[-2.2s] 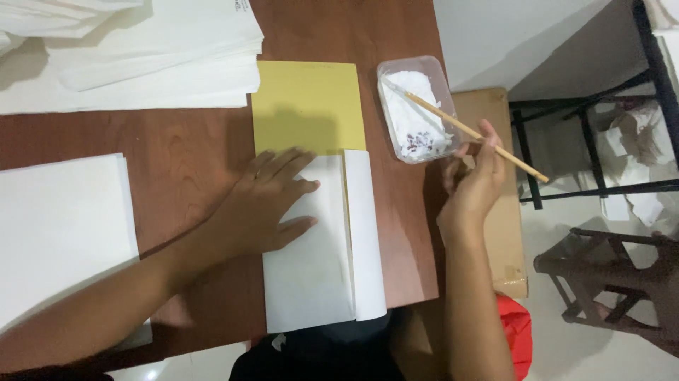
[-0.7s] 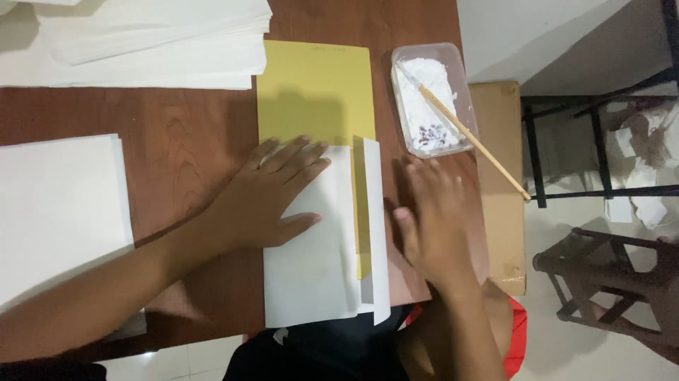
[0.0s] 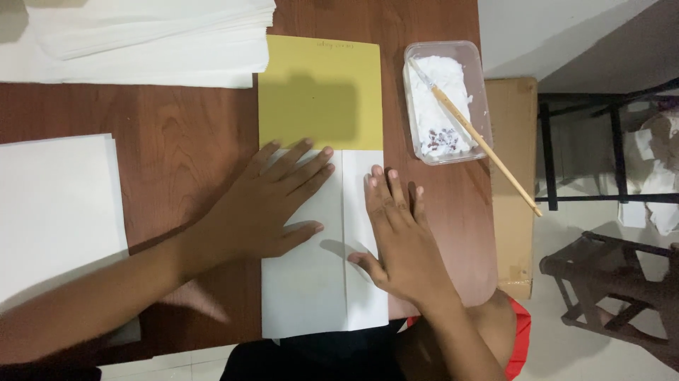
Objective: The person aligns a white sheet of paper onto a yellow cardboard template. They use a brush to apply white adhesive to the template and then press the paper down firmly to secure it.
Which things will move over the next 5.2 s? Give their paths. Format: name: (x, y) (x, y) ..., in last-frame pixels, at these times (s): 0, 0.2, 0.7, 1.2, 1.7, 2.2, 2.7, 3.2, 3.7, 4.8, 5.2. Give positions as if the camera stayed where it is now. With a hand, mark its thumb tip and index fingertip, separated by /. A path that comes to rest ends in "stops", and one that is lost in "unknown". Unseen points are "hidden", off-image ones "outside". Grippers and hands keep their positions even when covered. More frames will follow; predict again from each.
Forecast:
right hand: (345, 253)/(369, 180) (338, 255)/(364, 181) (354, 242)/(359, 183) (353, 332)/(370, 299) (354, 324)/(362, 314) (365, 321)/(362, 330) (347, 311)/(365, 310) (350, 319)/(339, 298) (347, 307)/(359, 302) (376, 316)/(350, 292) (371, 318)/(347, 295)

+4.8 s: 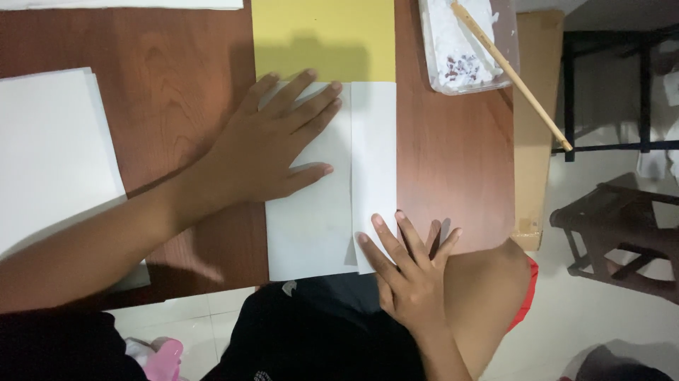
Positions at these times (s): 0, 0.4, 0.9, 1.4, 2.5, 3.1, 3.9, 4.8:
left hand: (331, 168)/(336, 103) (330, 168)/(336, 102) (330, 171)/(336, 102) (327, 221)/(339, 102) (328, 215)/(337, 104) (324, 219)/(338, 106) (334, 175)/(342, 109) (331, 165)/(347, 116)
right hand: (386, 260)/(359, 236) (382, 262)/(356, 240) (371, 266)/(354, 241) (352, 313)/(352, 266) (323, 224)/(349, 140) (315, 341)/(342, 243) (327, 262)/(333, 185) (351, 225)/(353, 176)

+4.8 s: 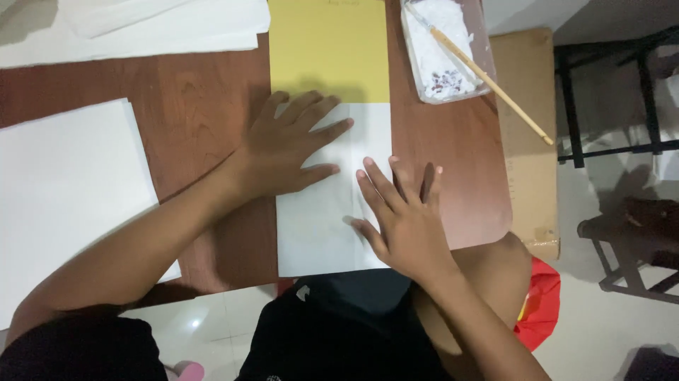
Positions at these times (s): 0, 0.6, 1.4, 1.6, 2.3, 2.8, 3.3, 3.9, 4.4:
folded white paper sheet: (333, 188) (335, 187) (335, 189) (335, 187) (340, 185) (339, 186) (337, 177) (332, 171) (330, 174)
yellow cardboard template: (329, 48) (329, 48) (329, 48) (329, 48) (329, 48) (337, 68) (334, 55) (325, 33) (326, 33)
left hand: (336, 169)/(347, 127) (338, 198)/(339, 115) (307, 271)/(342, 217) (308, 267)/(347, 226) (330, 268)/(335, 257) (329, 265)/(331, 253) (330, 261)/(332, 223) (329, 252)/(335, 208) (344, 255)/(323, 212)
right hand: (355, 220)/(355, 176) (367, 298)/(362, 268) (366, 271)/(371, 254) (365, 271)/(371, 255) (368, 273)/(381, 252) (371, 262)/(374, 250) (374, 233)/(368, 223) (377, 226)/(370, 212) (383, 236)/(368, 214)

